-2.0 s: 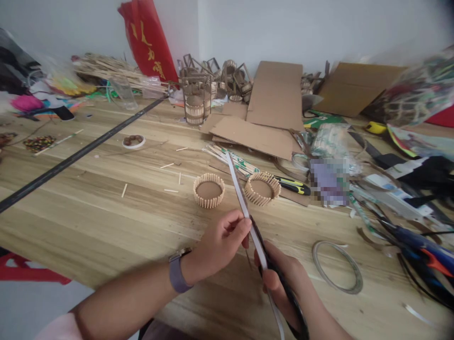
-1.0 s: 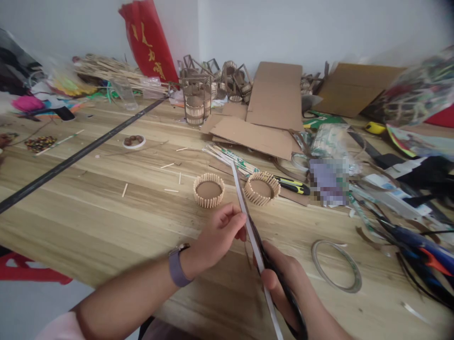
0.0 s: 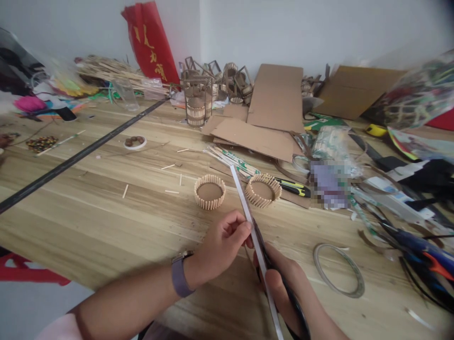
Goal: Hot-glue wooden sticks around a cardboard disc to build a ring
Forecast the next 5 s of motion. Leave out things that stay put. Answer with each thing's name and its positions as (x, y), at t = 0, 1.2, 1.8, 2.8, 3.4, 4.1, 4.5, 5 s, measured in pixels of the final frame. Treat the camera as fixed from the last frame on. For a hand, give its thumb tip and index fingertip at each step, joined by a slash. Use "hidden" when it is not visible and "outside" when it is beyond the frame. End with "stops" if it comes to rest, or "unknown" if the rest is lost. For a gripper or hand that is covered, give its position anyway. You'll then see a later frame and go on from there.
long brown adhesive-backed strip: (260, 257) (265, 259) (264, 263) (265, 263) (262, 264) (265, 264) (264, 266) (262, 268)
left hand: (253, 223)/(249, 236) (259, 230)/(253, 243) (254, 227)/(251, 239) (261, 237)/(257, 247) (250, 221)/(246, 234) (259, 231)/(254, 242) (256, 230)/(255, 242) (249, 219)/(242, 232)
right hand: (270, 276)/(253, 269) (270, 277)/(257, 270) (271, 281)/(256, 272) (270, 279)/(252, 263) (267, 280)/(260, 275) (269, 275)/(250, 260) (269, 275)/(247, 260) (266, 276)/(256, 274)

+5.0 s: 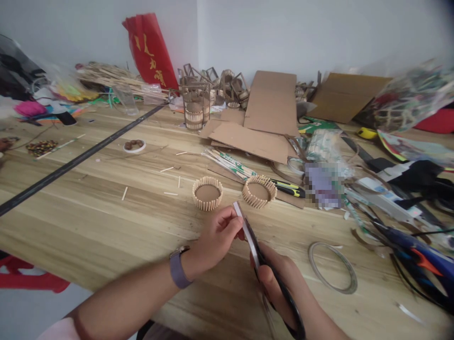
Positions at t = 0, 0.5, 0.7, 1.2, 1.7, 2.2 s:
left hand: (245, 218)/(239, 231) (247, 223)/(246, 235) (249, 225)/(247, 237) (252, 232)/(251, 241) (244, 218)/(241, 232) (249, 222)/(245, 234)
right hand: (261, 272)/(253, 272) (260, 272)/(253, 269) (259, 269)/(251, 266) (262, 267)/(246, 260) (255, 270)/(251, 267) (258, 268)/(252, 265)

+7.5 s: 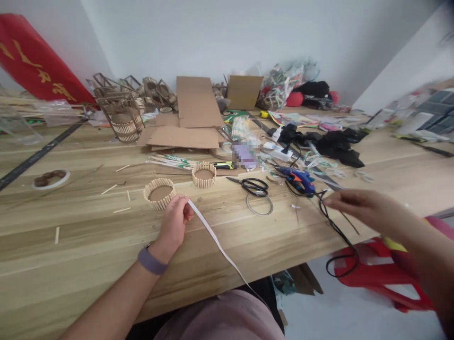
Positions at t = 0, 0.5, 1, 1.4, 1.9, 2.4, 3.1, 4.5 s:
long brown adhesive-backed strip: (221, 247) (223, 238) (204, 202) (206, 202) (202, 202) (201, 203) (203, 206) (251, 214)
left hand: (189, 199)/(186, 207) (193, 198)/(192, 209) (197, 201)/(199, 214) (200, 203)/(201, 210) (197, 204)/(200, 210) (199, 206)/(200, 208) (200, 209)/(201, 211) (200, 211)/(201, 215)

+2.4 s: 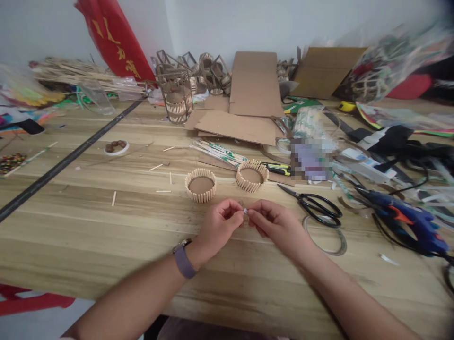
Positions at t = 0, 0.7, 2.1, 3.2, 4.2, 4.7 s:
long brown adhesive-backed strip: (245, 212) (247, 216) (321, 254) (270, 219) (267, 175) (254, 193)
white tape backing strip: hidden hidden hidden (266, 201) (323, 176) (350, 175)
left hand: (242, 214)/(243, 216) (242, 217)/(243, 220) (243, 220)/(243, 226) (226, 197)/(226, 200) (189, 171)/(185, 174) (187, 171)/(183, 174)
right hand: (246, 211)/(249, 220) (251, 214)/(247, 215) (251, 216)/(248, 218) (274, 196)/(276, 205) (332, 174)/(334, 182) unknown

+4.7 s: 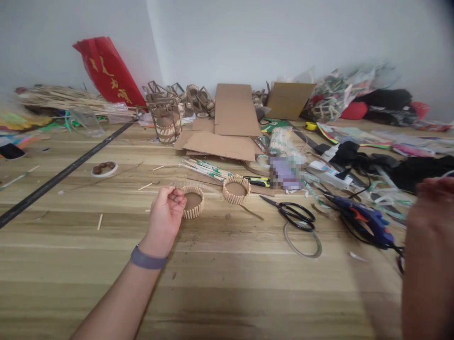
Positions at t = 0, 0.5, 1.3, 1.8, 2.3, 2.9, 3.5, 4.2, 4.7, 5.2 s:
long brown adhesive-backed strip: (238, 205) (240, 206) (236, 227) (223, 219) (267, 219) (283, 227) (301, 238) (278, 239) (260, 256) (259, 258)
ring of wooden sticks on a cardboard disc: (192, 201) (192, 201) (192, 201) (192, 201) (207, 190) (227, 199) (236, 205) (217, 201) stops
white tape backing strip: (312, 184) (339, 181) hidden hidden hidden hidden hidden hidden hidden hidden
left hand: (176, 188)/(171, 191) (188, 192)/(185, 196) (156, 182)/(156, 185) (153, 183)/(153, 186) unknown

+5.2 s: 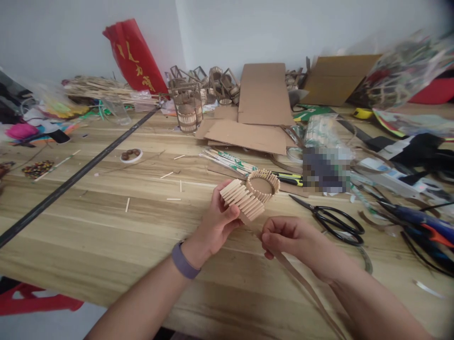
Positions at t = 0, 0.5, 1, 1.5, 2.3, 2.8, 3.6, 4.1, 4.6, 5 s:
long brown adhesive-backed strip: (297, 274) (297, 277) (296, 275) (297, 275) (297, 270) (253, 227) (248, 227) (247, 220) (250, 214) (247, 218)
left hand: (240, 206)/(233, 184) (242, 206)/(233, 185) (242, 206)/(234, 185) (244, 207)/(234, 185) (238, 201)/(232, 184) (240, 205)/(232, 185) (232, 196)/(243, 191) (253, 216)/(240, 187) (233, 197)/(235, 184) (233, 200)/(244, 193)
right hand: (257, 235)/(270, 246) (257, 236)/(269, 247) (256, 235)/(269, 247) (256, 234)/(271, 246) (256, 231)/(260, 237) (255, 225)/(257, 232) (248, 227)/(248, 228) (251, 223)/(258, 231) (259, 220)/(261, 220) (261, 218)/(263, 224)

